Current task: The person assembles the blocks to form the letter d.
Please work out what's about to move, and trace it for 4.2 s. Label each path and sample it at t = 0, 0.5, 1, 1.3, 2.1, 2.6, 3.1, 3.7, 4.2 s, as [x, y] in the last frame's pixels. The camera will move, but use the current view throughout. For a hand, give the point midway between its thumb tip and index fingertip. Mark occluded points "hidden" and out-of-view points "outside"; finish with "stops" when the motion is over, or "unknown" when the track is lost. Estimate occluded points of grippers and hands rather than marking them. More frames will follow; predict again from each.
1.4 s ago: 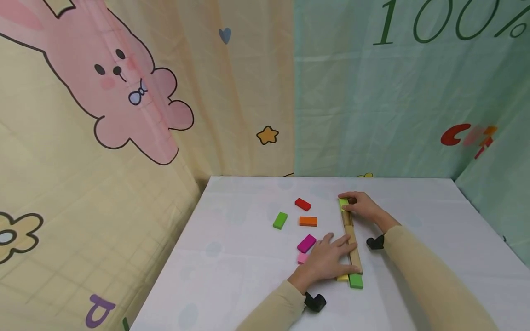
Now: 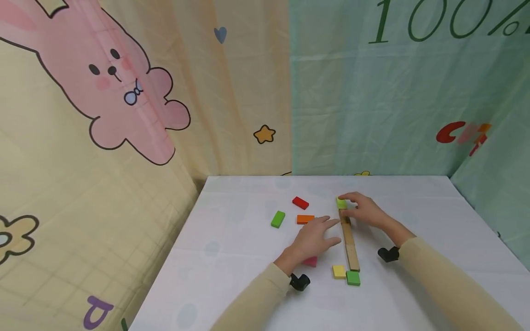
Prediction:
orange rectangular block: [305, 219] [305, 219] [305, 219] [306, 220] [306, 219] [307, 219] [307, 219] [310, 220] [316, 218]
left hand: [340, 232] [321, 218] [310, 216] [307, 216] [306, 220] [306, 220] [305, 221] [308, 221] [314, 220]
right hand: [339, 205] [341, 215] [346, 229] [346, 236] [347, 250] stops

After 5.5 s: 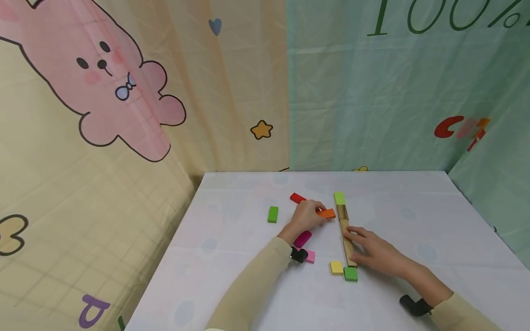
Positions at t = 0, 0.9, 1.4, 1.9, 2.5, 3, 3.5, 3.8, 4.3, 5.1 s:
left hand: [326, 216] [328, 223] [328, 222] [327, 219] [316, 205] [308, 203] [302, 202] stops

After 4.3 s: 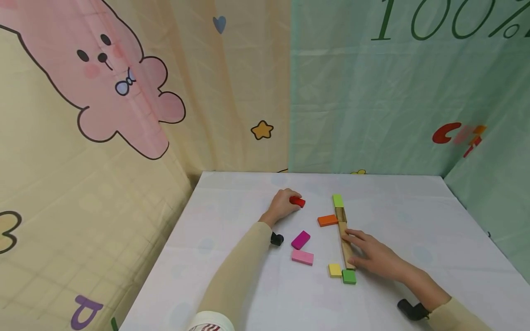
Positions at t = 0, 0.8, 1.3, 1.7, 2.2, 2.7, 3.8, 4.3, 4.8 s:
red rectangular block: [297, 201] [299, 203] [299, 203] [300, 202] [299, 201] [301, 204] [306, 211] [308, 215] [309, 218]
left hand: [299, 203] [299, 204] [299, 203] [298, 201] [298, 200] [300, 202] [306, 210] [308, 212] [310, 216]

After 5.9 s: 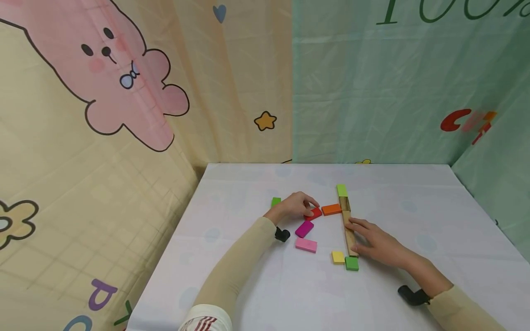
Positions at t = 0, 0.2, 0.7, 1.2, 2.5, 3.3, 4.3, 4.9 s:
left hand: [315, 211] [315, 211] [315, 212] [316, 212] [310, 215] [307, 230] stops

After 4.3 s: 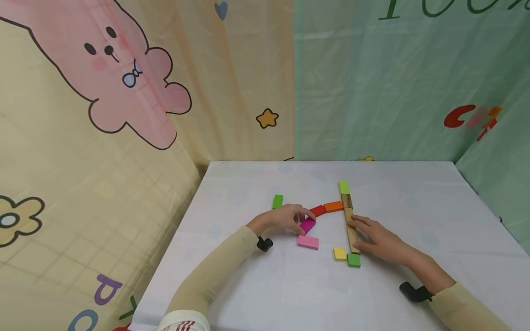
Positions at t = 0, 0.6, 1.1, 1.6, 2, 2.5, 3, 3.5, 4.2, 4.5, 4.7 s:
left hand: [310, 228] [309, 229] [308, 225] [304, 222] [302, 219] [303, 220] [304, 223] [305, 223] stops

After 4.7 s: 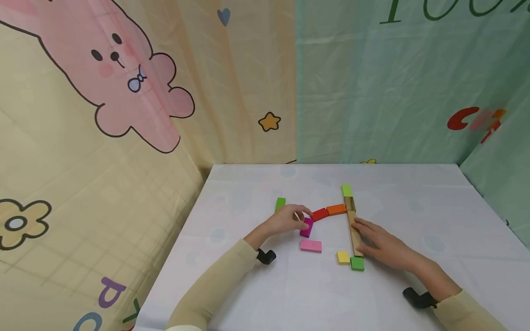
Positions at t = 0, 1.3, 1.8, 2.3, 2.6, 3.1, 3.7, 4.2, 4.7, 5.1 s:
left hand: [309, 222] [307, 247] [308, 248] [311, 246] [313, 245] [314, 245] [314, 246] [312, 246] [311, 246] [310, 242]

